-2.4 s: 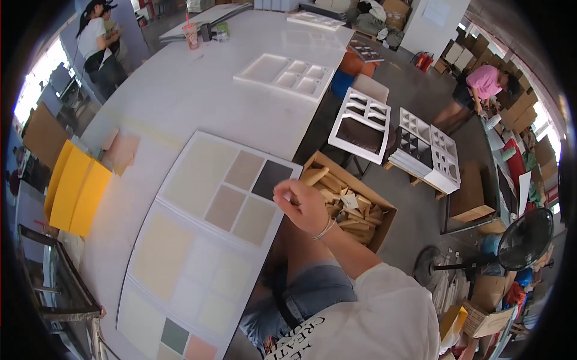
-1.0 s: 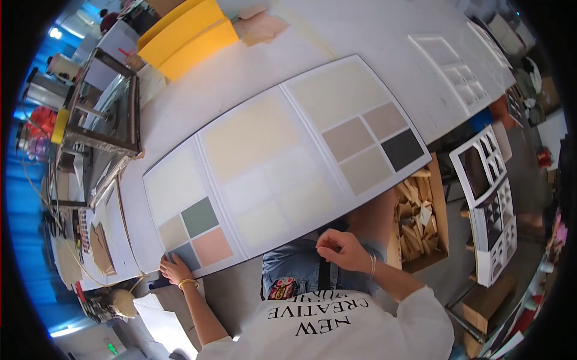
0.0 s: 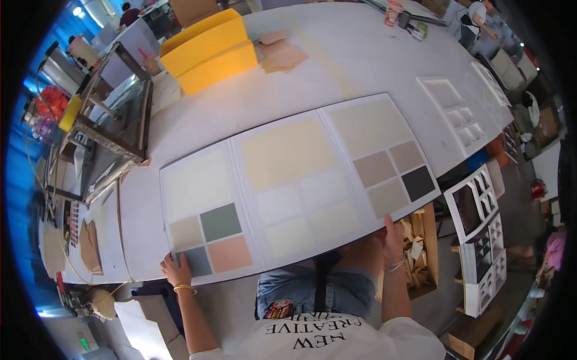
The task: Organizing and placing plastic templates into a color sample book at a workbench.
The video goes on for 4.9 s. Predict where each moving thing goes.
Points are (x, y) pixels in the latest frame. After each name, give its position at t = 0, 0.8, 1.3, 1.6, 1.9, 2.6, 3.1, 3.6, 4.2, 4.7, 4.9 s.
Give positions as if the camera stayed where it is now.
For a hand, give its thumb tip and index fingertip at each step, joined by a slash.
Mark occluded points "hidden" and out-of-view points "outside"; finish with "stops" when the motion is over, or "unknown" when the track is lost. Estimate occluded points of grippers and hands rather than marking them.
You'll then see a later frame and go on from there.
left hand: (182, 255)/(169, 254) (233, 159)/(222, 139) (258, 138)/(250, 129) (258, 136)/(250, 128) (259, 136)/(252, 128) (241, 132)/(238, 125) (251, 126)/(246, 118) stops
right hand: (388, 215)/(380, 221) (358, 230)/(365, 214) (358, 207)/(365, 192) (357, 207)/(364, 191) (357, 209)/(365, 194) (350, 215)/(357, 209) (350, 223)/(357, 213) (351, 224)/(361, 211) (348, 228)/(366, 211) unknown

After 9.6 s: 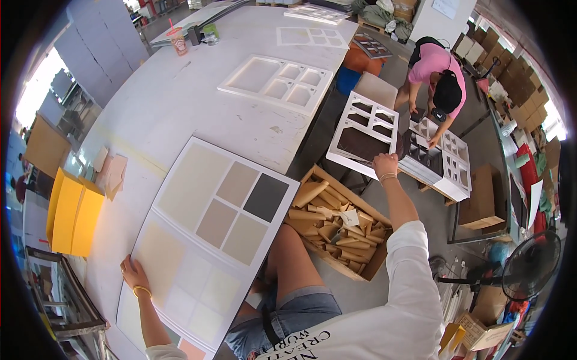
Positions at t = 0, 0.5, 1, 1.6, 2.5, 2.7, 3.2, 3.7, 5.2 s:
open color sample book: (187, 265) (187, 265) (187, 265) (187, 265) (187, 265) (187, 265) (187, 265) (187, 265) (193, 276)
white cut-out template sheet: (366, 129) (366, 129) (366, 129) (368, 131) (369, 133) (383, 120) (319, 182) (267, 292) (194, 286)
right hand: (375, 162)/(377, 164) (373, 167)/(375, 168) (373, 165)/(377, 165) (375, 167)/(376, 167) (379, 158)/(383, 158) (393, 145)/(396, 150) (302, 195)/(315, 201) (236, 245)/(246, 250) (301, 202)/(302, 209)

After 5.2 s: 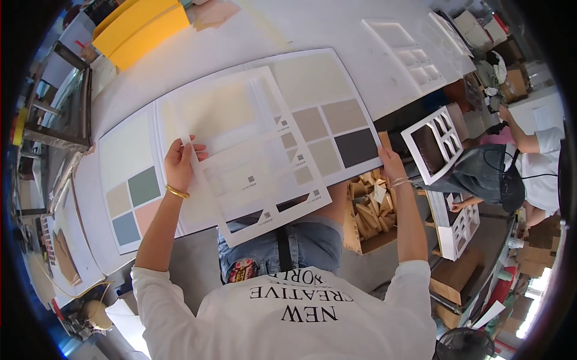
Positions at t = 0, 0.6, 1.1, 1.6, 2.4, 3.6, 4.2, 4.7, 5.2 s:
open color sample book: (225, 147) (236, 140) (200, 164) (188, 177) (183, 173) (190, 155) stops
white cut-out template sheet: (243, 148) (153, 155) (136, 184) (128, 202) (125, 186) (234, 143) (261, 140) (269, 138) (269, 136)
left hand: (189, 144)/(195, 138) (116, 171)/(116, 174) (102, 206)/(104, 208) (96, 222)/(99, 222) (93, 213)/(96, 209) (175, 128)/(180, 132) (192, 140)/(192, 142) (209, 137)/(203, 115) (202, 137)/(196, 115)
right hand: (379, 147)/(373, 154) (381, 130)/(378, 136) (360, 135)/(359, 141) (340, 141)/(341, 151) (348, 150)/(332, 155) (340, 185)/(348, 169) (329, 200)/(326, 204) (330, 199)/(345, 190) (334, 188)/(339, 183)

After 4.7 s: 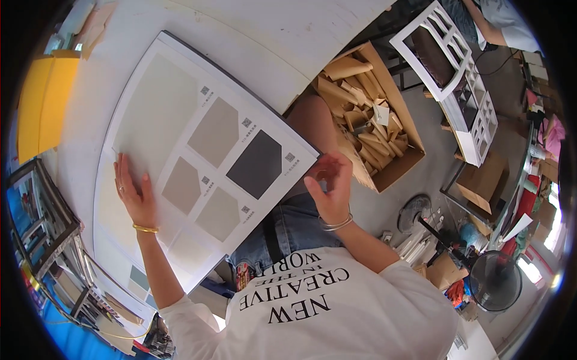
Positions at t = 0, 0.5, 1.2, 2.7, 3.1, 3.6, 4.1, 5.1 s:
open color sample book: (131, 218) (131, 218) (131, 218) (146, 247) (147, 219) (148, 221) (177, 164) (193, 134)
white cut-out template sheet: (198, 139) (198, 136) (187, 143) (200, 133) (201, 131) (205, 122) (302, 2) (256, 37)
left hand: (145, 172)/(126, 155) (140, 174)/(123, 158) (130, 191)/(112, 177) (130, 267)/(120, 271) (151, 292)/(149, 302) (164, 302)/(167, 296) (187, 278)/(192, 269) (186, 265)/(184, 259)
right hand: (307, 176)/(323, 155) (307, 161)/(313, 147) (306, 154)/(311, 142) (302, 144)/(303, 135) (315, 132)/(309, 124) (327, 119)/(322, 110) (408, 24)/(402, 20) (336, 72)/(317, 54)

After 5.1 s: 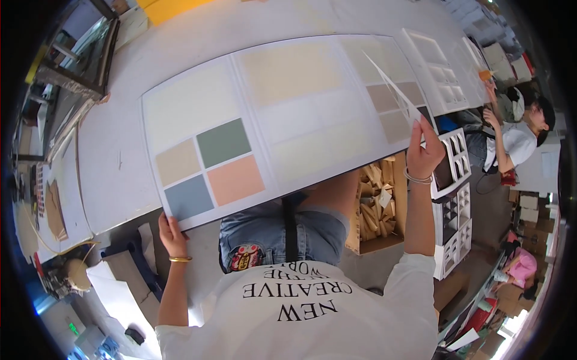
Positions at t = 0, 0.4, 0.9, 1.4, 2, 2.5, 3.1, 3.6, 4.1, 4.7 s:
open color sample book: (305, 110) (298, 109) (272, 104) (275, 99) stops
white cut-out template sheet: (394, 90) (203, 115) (201, 127) (207, 128) (214, 134) stops
left hand: (172, 215)/(170, 210) (206, 232)/(172, 209) (216, 226)/(182, 206) (213, 229)/(179, 212) (209, 229)/(185, 214) (208, 227)/(188, 215) (216, 233)/(196, 220) (211, 230)/(194, 220) (209, 229)/(193, 220) (199, 230)/(188, 222)
right hand: (415, 126)/(413, 113) (217, 186)/(206, 178) (207, 210)/(197, 199) (217, 214)/(205, 201) (222, 227)/(209, 210) (259, 136)/(258, 97) (259, 144)/(250, 106) (269, 129)/(271, 97) (266, 123)/(267, 93) (282, 111)/(286, 93)

